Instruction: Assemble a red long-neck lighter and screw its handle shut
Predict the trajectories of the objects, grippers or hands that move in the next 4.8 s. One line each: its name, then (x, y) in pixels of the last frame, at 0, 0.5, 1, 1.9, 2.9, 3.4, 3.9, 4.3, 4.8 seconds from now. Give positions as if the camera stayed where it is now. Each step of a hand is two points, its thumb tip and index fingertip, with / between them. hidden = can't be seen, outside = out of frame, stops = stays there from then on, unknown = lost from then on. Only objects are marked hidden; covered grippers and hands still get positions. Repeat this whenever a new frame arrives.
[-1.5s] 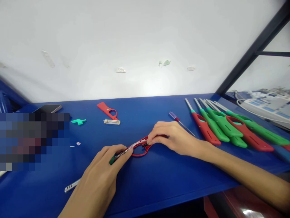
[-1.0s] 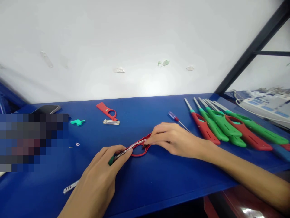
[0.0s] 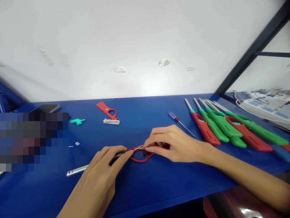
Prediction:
red handle cover half: (106, 110) (106, 110) (106, 110) (128, 112) (129, 110) (129, 110) (129, 110) hidden hidden
left hand: (109, 166)/(134, 151) (111, 164)/(135, 152) (105, 171)/(135, 150) (107, 168)/(134, 150) (106, 170)/(135, 150) (106, 168)/(135, 149) (106, 168)/(134, 149) (104, 173)/(134, 150) (105, 169)/(134, 149)
right hand: (149, 148)/(144, 150) (149, 144)/(144, 148) (108, 119)/(108, 115) (128, 114)/(129, 111) (121, 109)/(123, 106) unknown

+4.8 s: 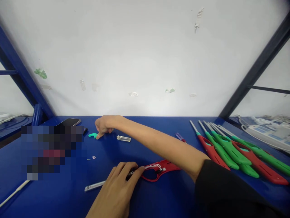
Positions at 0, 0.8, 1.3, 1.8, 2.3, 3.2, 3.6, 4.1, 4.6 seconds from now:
green plastic trigger: (94, 135) (105, 141) (147, 155) (154, 168) (154, 169) (154, 170) (156, 169) (155, 168) (154, 171)
left hand: (118, 185)/(145, 167) (121, 183)/(144, 168) (121, 182)/(142, 167) (123, 180)/(143, 168) (122, 179)/(142, 167) (127, 178)/(144, 166) (148, 180)/(160, 166) (149, 175)/(158, 166) (147, 178)/(155, 171)
right hand: (96, 138)/(101, 135) (104, 150)/(108, 141) (149, 161)/(146, 158) (156, 175)/(150, 170) (155, 177)/(148, 172) (164, 162)/(161, 164) (163, 172)/(164, 171) (164, 169)/(162, 171) (164, 171)/(159, 173)

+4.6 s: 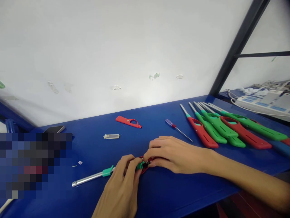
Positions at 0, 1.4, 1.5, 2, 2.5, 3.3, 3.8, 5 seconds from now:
left hand: (134, 174)/(144, 164) (134, 169)/(144, 164) (134, 170)/(145, 166) (134, 171)/(144, 164) (135, 169)/(144, 159) (135, 169)/(143, 159) (129, 174)/(147, 158) (136, 171)/(143, 160)
right hand: (150, 164)/(147, 165) (148, 163)/(149, 166) (148, 163)/(148, 165) (147, 166)/(149, 168) (146, 161)/(147, 163) (148, 166)/(146, 163) (149, 167)/(145, 162) (145, 172)/(149, 161)

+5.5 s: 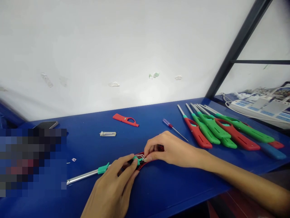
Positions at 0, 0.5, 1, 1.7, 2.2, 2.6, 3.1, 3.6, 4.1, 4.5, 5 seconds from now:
open red long-neck lighter body: (123, 163) (123, 164) (121, 162) (121, 163) (121, 163) (121, 164) (121, 164) (121, 164) (120, 169) stops
left hand: (134, 169)/(141, 161) (131, 170)/(139, 161) (125, 172)/(137, 161) (119, 173)/(136, 159) (117, 175)/(136, 159) (121, 172)/(138, 160) (119, 176)/(137, 160) (126, 167)/(136, 154) (129, 167)/(136, 156) (129, 165)/(137, 157) (130, 166)/(138, 159)

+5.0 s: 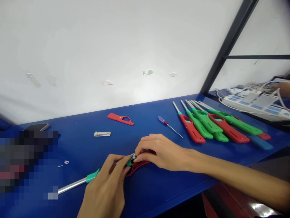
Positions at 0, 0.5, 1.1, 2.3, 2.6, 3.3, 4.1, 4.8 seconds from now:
green plastic trigger: (130, 162) (130, 164) (131, 164) (133, 168) stops
left hand: (124, 165)/(132, 158) (126, 165)/(134, 158) (128, 167)/(132, 161) (129, 170)/(135, 166) (130, 172)/(138, 166) (127, 173)/(136, 170) (132, 176)/(140, 172) (129, 174)/(137, 170)
right hand: (136, 159)/(138, 161) (136, 158)/(137, 160) (138, 166)/(141, 166) (141, 168)/(141, 167) (142, 166)/(142, 169) (141, 175)/(142, 169) stops

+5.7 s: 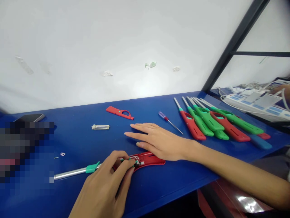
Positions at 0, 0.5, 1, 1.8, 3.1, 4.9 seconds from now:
left hand: (129, 168)/(136, 161) (128, 165)/(137, 161) (128, 167)/(137, 160) (129, 169)/(138, 162) (89, 164)/(93, 144) unknown
right hand: (139, 144)/(126, 135) (126, 141)/(108, 138) (119, 134)/(108, 125) (121, 131)/(116, 124) (122, 128)/(117, 125) (98, 134)/(92, 134)

